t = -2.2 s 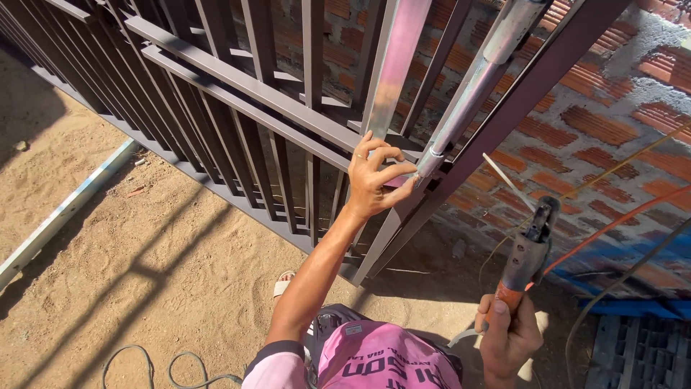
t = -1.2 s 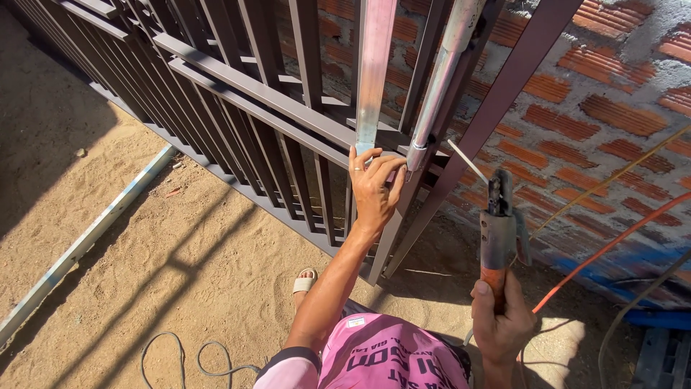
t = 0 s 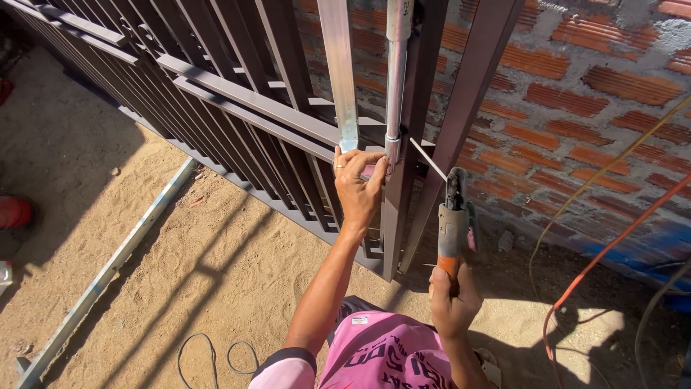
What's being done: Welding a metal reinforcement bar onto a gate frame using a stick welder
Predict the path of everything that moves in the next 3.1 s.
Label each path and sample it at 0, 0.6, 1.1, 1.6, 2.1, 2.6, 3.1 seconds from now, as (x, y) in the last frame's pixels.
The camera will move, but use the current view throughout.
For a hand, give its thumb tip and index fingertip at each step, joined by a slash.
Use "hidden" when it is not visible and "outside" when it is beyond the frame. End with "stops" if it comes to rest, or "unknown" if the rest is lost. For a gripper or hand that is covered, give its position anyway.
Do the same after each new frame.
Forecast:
orange-handled electrode holder with welding rod: (452, 230) (430, 225) (436, 221) (457, 242) (439, 251) (447, 251) (531, 271)
left hand: (386, 160)/(384, 157) (387, 161)/(383, 158) (385, 162)/(382, 157) (389, 161)/(381, 159) (389, 160)/(367, 163) (387, 161)/(372, 159) (300, 166)/(300, 161)
right hand: (443, 271)/(439, 275) (424, 264)/(426, 259) (427, 259)/(418, 265) (440, 273)/(434, 283) (434, 281)/(435, 284) (438, 281)/(439, 275) (491, 295)/(486, 289)

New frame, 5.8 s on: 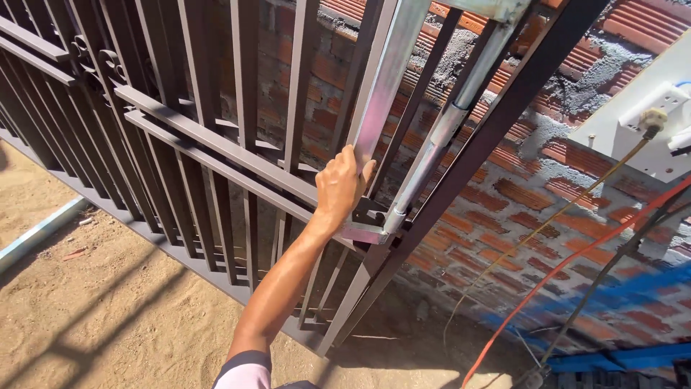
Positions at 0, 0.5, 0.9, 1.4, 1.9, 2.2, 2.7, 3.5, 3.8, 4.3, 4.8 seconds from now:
orange-handled electrode holder with welding rod: hidden (532, 377) (526, 339) (487, 331) (415, 319) (404, 311) (408, 308) (420, 323) (410, 318) (412, 307) (413, 305)
left hand: (373, 164)/(352, 155) (374, 111)/(358, 106) (377, 128)/(373, 113) (378, 216)/(375, 204) (429, 324)/(419, 316) (444, 345)/(428, 328) (453, 341)/(440, 324) (430, 334)/(421, 325) (431, 338)/(419, 331) (436, 336)/(426, 326) (432, 335)/(423, 325)

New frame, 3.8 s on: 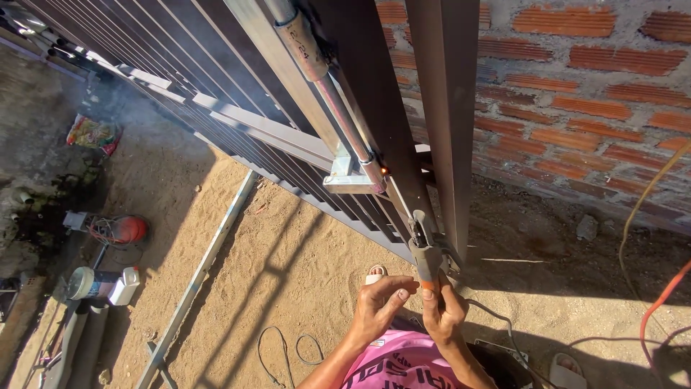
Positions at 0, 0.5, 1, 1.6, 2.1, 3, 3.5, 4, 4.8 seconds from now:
orange-handled electrode holder with welding rod: (426, 261) (427, 250) (428, 248) (461, 239) (436, 203) (385, 138) (387, 138) (384, 139) (392, 145)
left hand: (406, 292)/(413, 281) (411, 291)/(416, 276) (407, 289)/(412, 276) (357, 284)/(366, 271) stops
right hand: (428, 292)/(443, 292) (427, 288)/(429, 290) (430, 287)/(431, 289) (452, 286)/(449, 263) (419, 266)/(414, 243) (387, 213)/(393, 178) (389, 210)/(395, 175) (389, 215)/(392, 184) (398, 215)/(393, 183)

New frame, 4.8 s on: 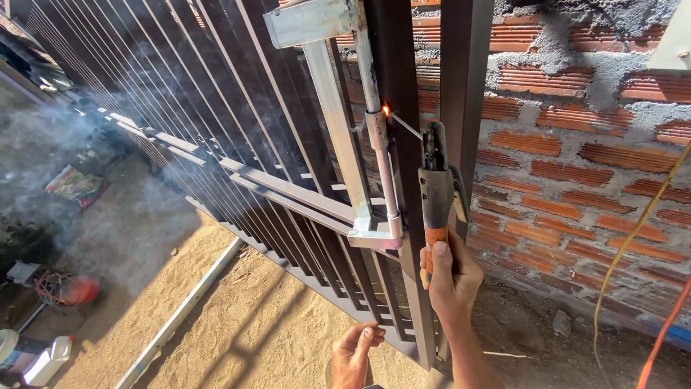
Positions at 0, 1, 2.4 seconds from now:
orange-handled electrode holder with welding rod: (435, 198) (450, 205) (425, 198)

